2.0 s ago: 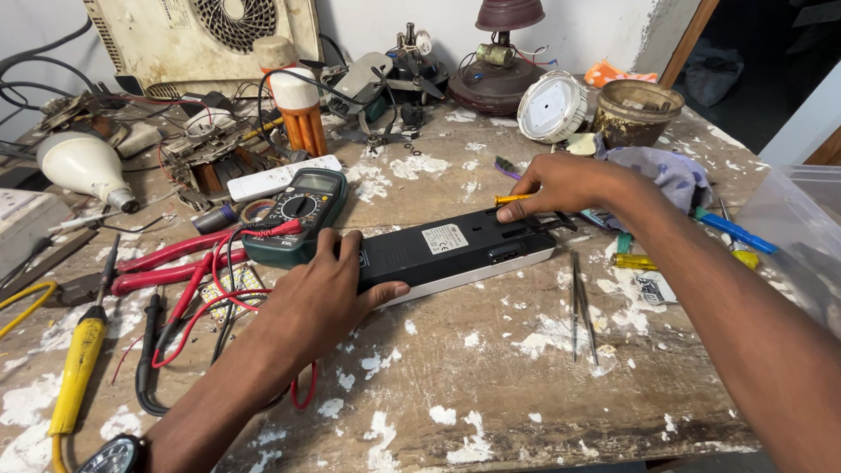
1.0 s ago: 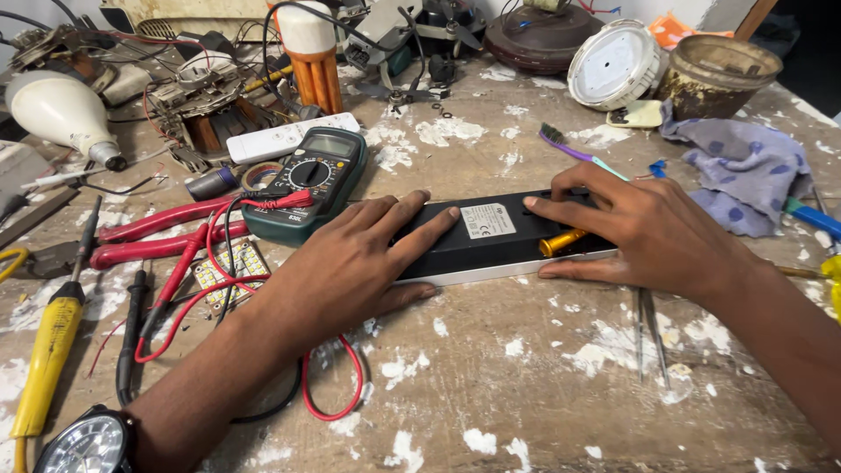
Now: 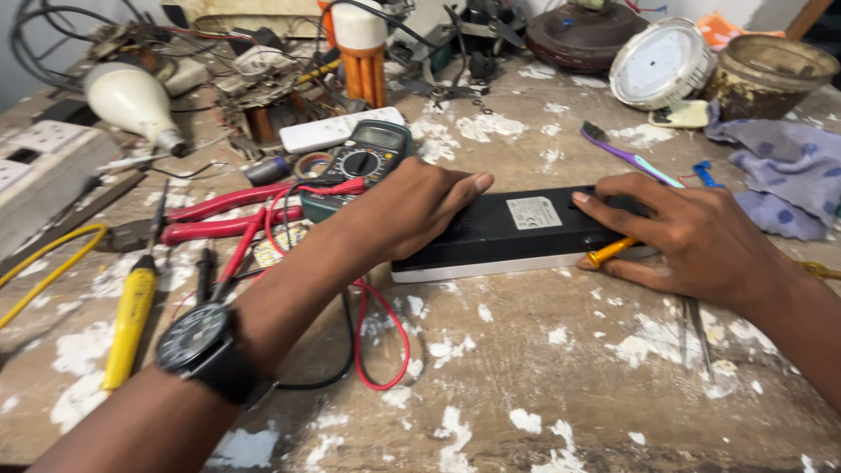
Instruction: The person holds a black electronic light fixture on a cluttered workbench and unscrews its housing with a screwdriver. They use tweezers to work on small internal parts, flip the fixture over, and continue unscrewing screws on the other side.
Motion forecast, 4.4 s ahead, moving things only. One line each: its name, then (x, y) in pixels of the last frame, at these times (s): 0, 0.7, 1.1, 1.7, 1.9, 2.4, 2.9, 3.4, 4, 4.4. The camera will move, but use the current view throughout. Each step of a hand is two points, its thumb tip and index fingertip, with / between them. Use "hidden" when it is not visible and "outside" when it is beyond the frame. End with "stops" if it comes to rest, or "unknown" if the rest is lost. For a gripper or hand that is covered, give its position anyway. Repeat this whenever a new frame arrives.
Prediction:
black and white light fixture: (520, 233) (515, 227) (544, 223) (578, 225) (650, 220) stops
small orange screwdriver: (612, 250) (615, 245) (696, 229) (777, 174) (775, 161) (826, 176) (813, 172) (804, 174) (800, 177) (808, 171)
left hand: (483, 180)/(463, 199) (479, 183)/(445, 209) (494, 188)/(468, 203) (526, 183)/(494, 197) (616, 205)/(600, 193) (786, 276)/(764, 269) (801, 283)/(787, 266) (809, 268)/(797, 261) (797, 270)/(804, 268) (836, 253)/(839, 248)
right hand: (600, 276)/(574, 202) (589, 276)/(577, 204) (647, 262)/(638, 177) (716, 224)/(725, 151) (724, 188)/(743, 160) (817, 187)/(815, 157) (814, 186)/(816, 156) (806, 187)/(809, 161) (803, 192)/(802, 166) (805, 183)/(804, 157)

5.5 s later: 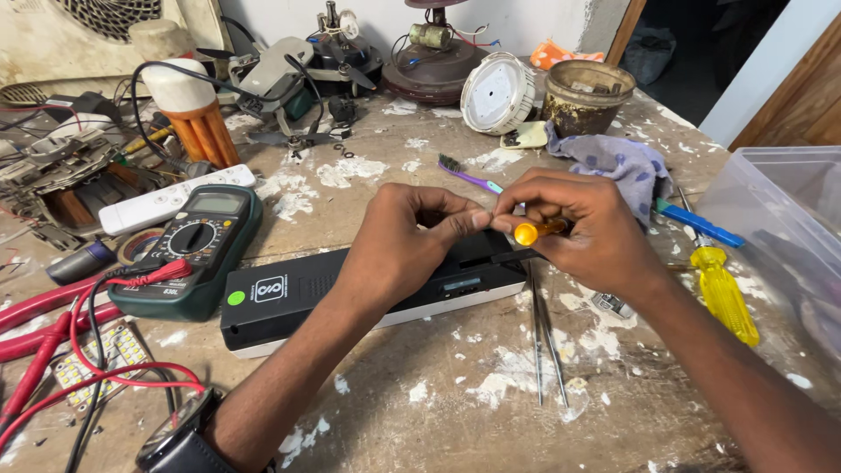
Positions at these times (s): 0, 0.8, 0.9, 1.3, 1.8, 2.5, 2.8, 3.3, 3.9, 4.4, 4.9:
black and white light fixture: (328, 292) (328, 272) (435, 254) (462, 237) (359, 211) (334, 223) (334, 232) (333, 236) (332, 238) (396, 269) (396, 269)
small orange screwdriver: (539, 230) (564, 200) (577, 181) (600, 164) (540, 207) (499, 302) (488, 322) (481, 313) (480, 313) (532, 173) (512, 227)
left hand: (484, 219)/(482, 217) (468, 304)/(492, 218) (479, 289)/(496, 202) (487, 278)/(537, 200) (427, 327)/(514, 276) (434, 320)/(466, 285) (435, 273)/(453, 262) (433, 271)/(452, 257) (434, 274)/(453, 260) (485, 361)/(489, 326) (465, 371)/(483, 361)
right hand: (504, 235)/(499, 216) (535, 221)/(526, 210) (542, 205)/(535, 193) (559, 179)/(555, 170) (514, 216)/(513, 211) (481, 307)/(456, 297) (498, 345)/(464, 326) (481, 349)/(460, 326) (485, 349)/(466, 327) (523, 198)/(529, 197) (489, 247)/(494, 225)

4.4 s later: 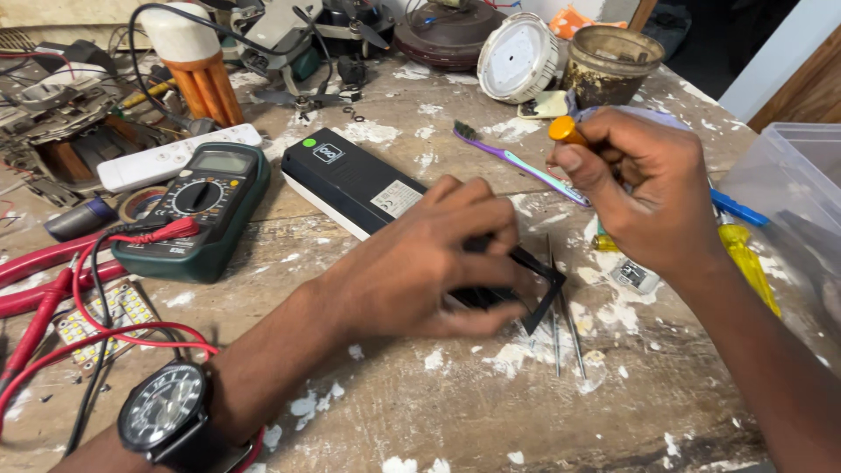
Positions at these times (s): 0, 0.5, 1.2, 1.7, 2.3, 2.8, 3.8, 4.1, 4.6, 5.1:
small orange screwdriver: (569, 133) (542, 192) (572, 202) (447, 111) (435, 110) (424, 105) (433, 109) stops
metal tweezers: (561, 315) (561, 315) (561, 315) (561, 315) (592, 274) (589, 272) (591, 270) (591, 273) (593, 274) (601, 270)
left hand: (512, 328)/(517, 293) (488, 339)/(507, 330) (531, 255)/(526, 221) (441, 150)/(438, 127) (433, 148)/(429, 122) (427, 148)/(429, 124) (432, 152)/(431, 123) stops
right hand: (558, 160)/(562, 160) (516, 213)/(522, 190) (548, 238)/(534, 223) (535, 261)/(588, 262) (566, 241)/(569, 247) (572, 249)/(541, 209) (592, 258)/(576, 258) (590, 260)/(579, 262) (587, 258)/(574, 260) (592, 254)/(587, 256)

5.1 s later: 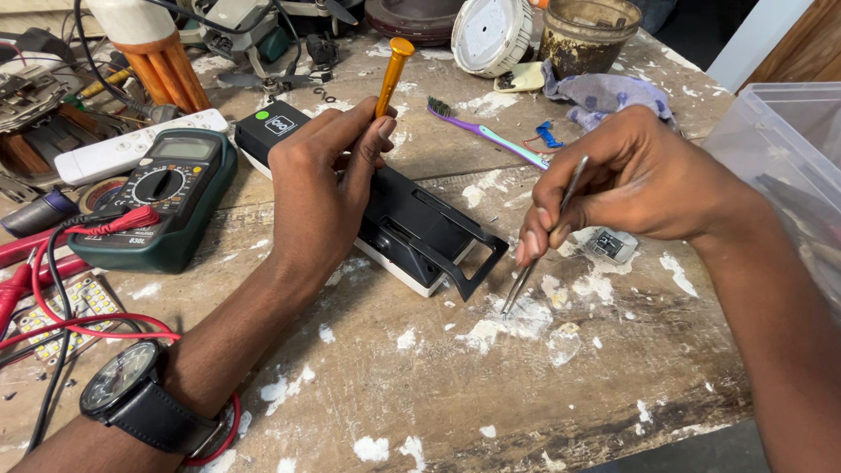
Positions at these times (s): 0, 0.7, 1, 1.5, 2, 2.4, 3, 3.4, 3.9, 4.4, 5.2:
small orange screwdriver: (390, 81) (359, 68) (350, 65) (352, 66) (353, 65) (356, 68) (361, 68) stops
metal tweezers: (547, 234) (559, 148) (501, 176) (466, 217) (475, 235) (452, 267) (444, 262) (444, 260) (446, 263) (438, 254) (424, 256)
tiny metal screw: hidden hidden hidden hidden hidden (426, 313) (426, 313) (426, 313) (418, 316) (397, 309) (397, 309)
left hand: (389, 127)/(387, 96) (366, 115)/(368, 92) (358, 114)/(360, 90) (359, 118)/(360, 93) (358, 117)/(362, 91) (360, 119)/(362, 95) stops
right hand: (557, 223)/(549, 225) (577, 143)/(597, 141) (531, 167)/(545, 172) (518, 197)/(514, 206) (528, 221)/(514, 229) (516, 243)/(484, 245) (503, 242)/(473, 234) (499, 244)/(475, 230) (502, 249)/(474, 241) (482, 256)/(475, 236) (469, 264)/(464, 241)

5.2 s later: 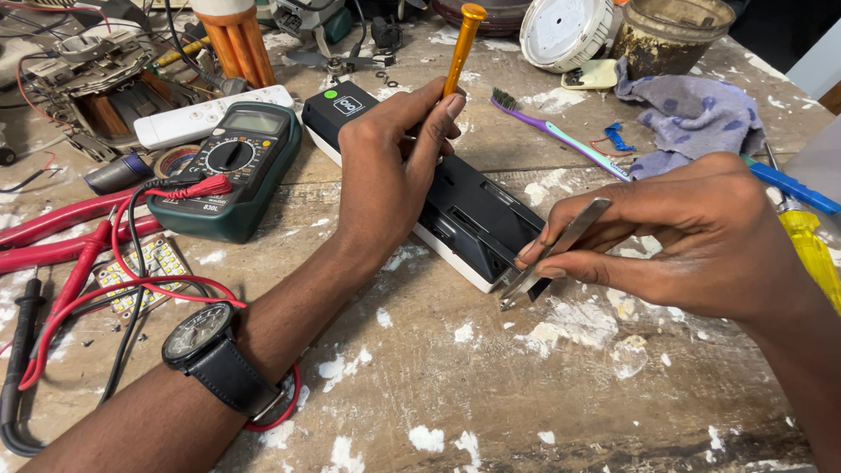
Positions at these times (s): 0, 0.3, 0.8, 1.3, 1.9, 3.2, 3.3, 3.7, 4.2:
black and white light fixture: (436, 200) (436, 200) (436, 200) (383, 157) (384, 157) (380, 151) stops
small orange screwdriver: (461, 51) (464, 55) (469, 57) (524, 117) (524, 114) (510, 89) stops
metal tweezers: (557, 248) (554, 250) (554, 246) (616, 258) (568, 263) (565, 238) (563, 235) (559, 231) (559, 230)
tiny metal screw: (505, 304) (505, 304) (505, 304) (505, 304) (505, 304) (505, 304) (505, 304) (484, 290) (483, 292)
left hand: (455, 107)/(456, 80) (457, 111)/(456, 82) (462, 112)/(460, 80) (498, 144)/(491, 141) (497, 137)/(483, 148) (486, 122)/(471, 130) stops
right hand: (560, 263)/(554, 239) (558, 268)/(552, 235) (555, 263)/(545, 220) (614, 257)/(596, 255) (591, 255)/(565, 244) (581, 243)/(577, 227) (576, 239)/(576, 225) (572, 232)/(574, 220) (573, 226)/(572, 218)

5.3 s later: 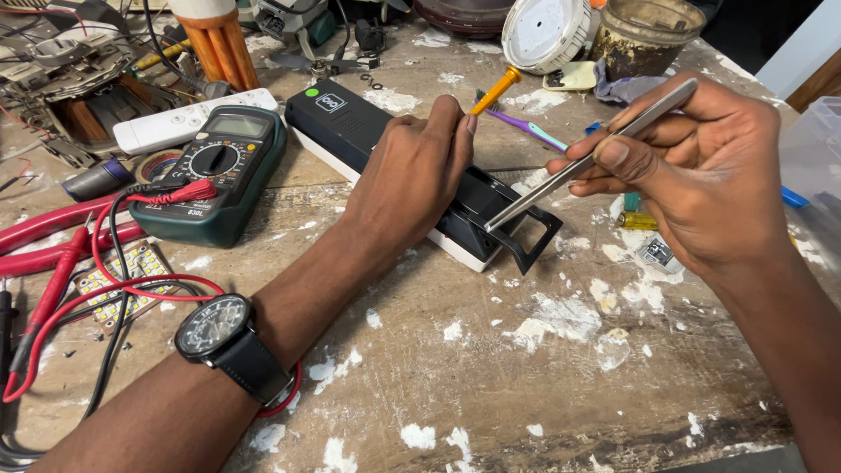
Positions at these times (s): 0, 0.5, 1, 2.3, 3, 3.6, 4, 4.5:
black and white light fixture: (365, 148) (361, 148) (359, 145) (355, 148) (348, 149) stops
small orange screwdriver: (493, 93) (484, 85) (481, 89) (483, 104) stops
metal tweezers: (591, 155) (589, 217) (597, 282) (506, 306) hidden hidden (495, 286) (513, 293)
tiny metal screw: (488, 229) (472, 243) hidden hidden hidden hidden hidden hidden
left hand: (472, 124)/(455, 135) (466, 121)/(446, 124) (463, 126)/(447, 132) (463, 133)/(444, 139) stops
right hand: (599, 143)/(609, 133) (610, 215)/(619, 208) (615, 290)/(633, 295) (543, 332)/(505, 293) (485, 293)/(465, 279) (465, 292)/(467, 287) (526, 299)/(502, 276) (550, 305)/(535, 277)

